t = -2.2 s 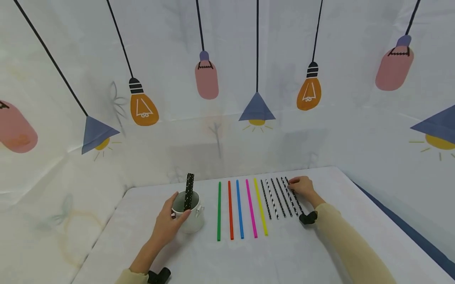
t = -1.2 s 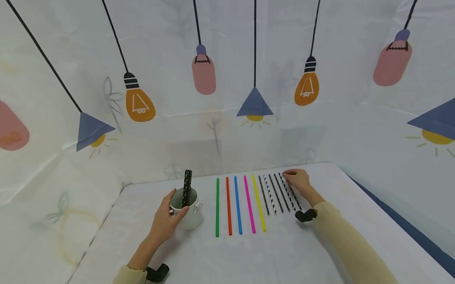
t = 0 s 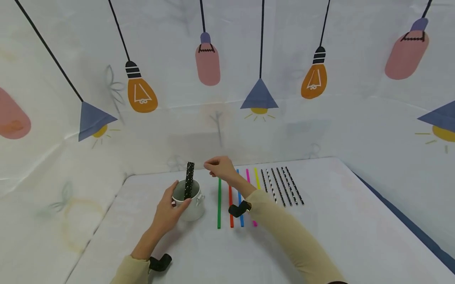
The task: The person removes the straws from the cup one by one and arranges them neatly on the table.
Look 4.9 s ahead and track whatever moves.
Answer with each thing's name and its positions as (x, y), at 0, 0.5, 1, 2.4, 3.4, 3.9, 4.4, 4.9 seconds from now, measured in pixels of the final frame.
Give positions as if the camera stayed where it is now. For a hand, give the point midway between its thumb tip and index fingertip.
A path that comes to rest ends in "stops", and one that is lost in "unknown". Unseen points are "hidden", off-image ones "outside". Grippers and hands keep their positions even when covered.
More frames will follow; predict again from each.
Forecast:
black straw with white dots: hidden hidden (190, 180) (229, 164) (279, 174) (294, 177) (300, 180) (302, 182)
right hand: (204, 166) (190, 172) (188, 174) (235, 141) (277, 156) (292, 162) (299, 167) (299, 171)

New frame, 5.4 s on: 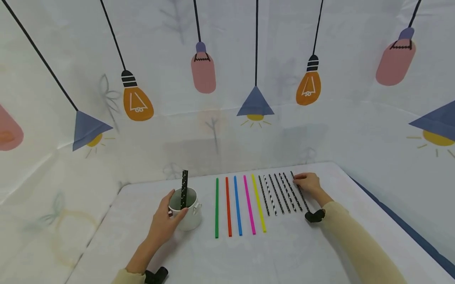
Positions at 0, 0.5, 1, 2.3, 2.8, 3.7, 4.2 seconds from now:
right hand: (298, 181) (296, 181) (295, 181) (296, 181) (296, 177) (198, 168) (182, 179)

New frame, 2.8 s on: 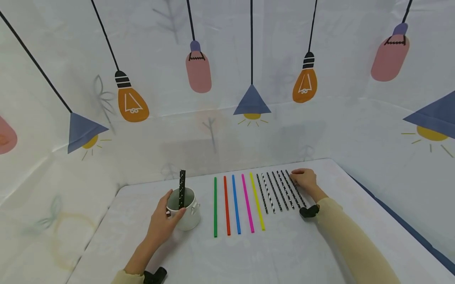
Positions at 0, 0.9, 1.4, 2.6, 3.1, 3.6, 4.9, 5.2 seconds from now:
plain black straw: hidden hidden (183, 188) (218, 153) (258, 159) (285, 166) (304, 183) (303, 185)
right hand: (294, 175) (196, 168) (180, 179) (227, 134) (262, 143) (289, 151) (302, 173) (302, 176)

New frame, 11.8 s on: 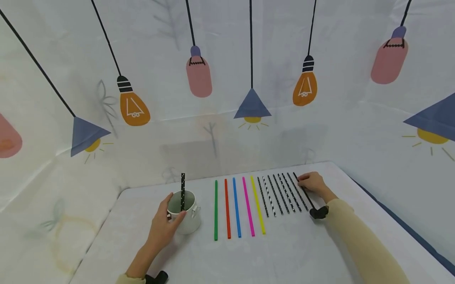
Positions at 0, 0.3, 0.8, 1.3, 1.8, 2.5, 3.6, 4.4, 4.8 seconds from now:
right hand: (302, 183) (301, 182) (301, 182) (302, 182) (303, 180) (260, 163) (186, 181) (181, 185) (183, 187)

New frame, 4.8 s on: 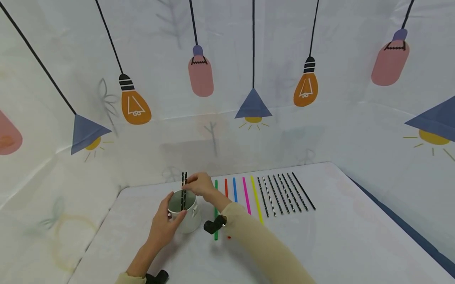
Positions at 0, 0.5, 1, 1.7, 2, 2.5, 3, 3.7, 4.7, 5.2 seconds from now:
black straw with white markings: (185, 192) (200, 174) (235, 172) (282, 186) (299, 186) (311, 185) (313, 187) (310, 190) stops
right hand: (183, 186) (202, 158) (234, 157) (280, 170) (296, 171) (310, 171) (310, 176) (309, 182) stops

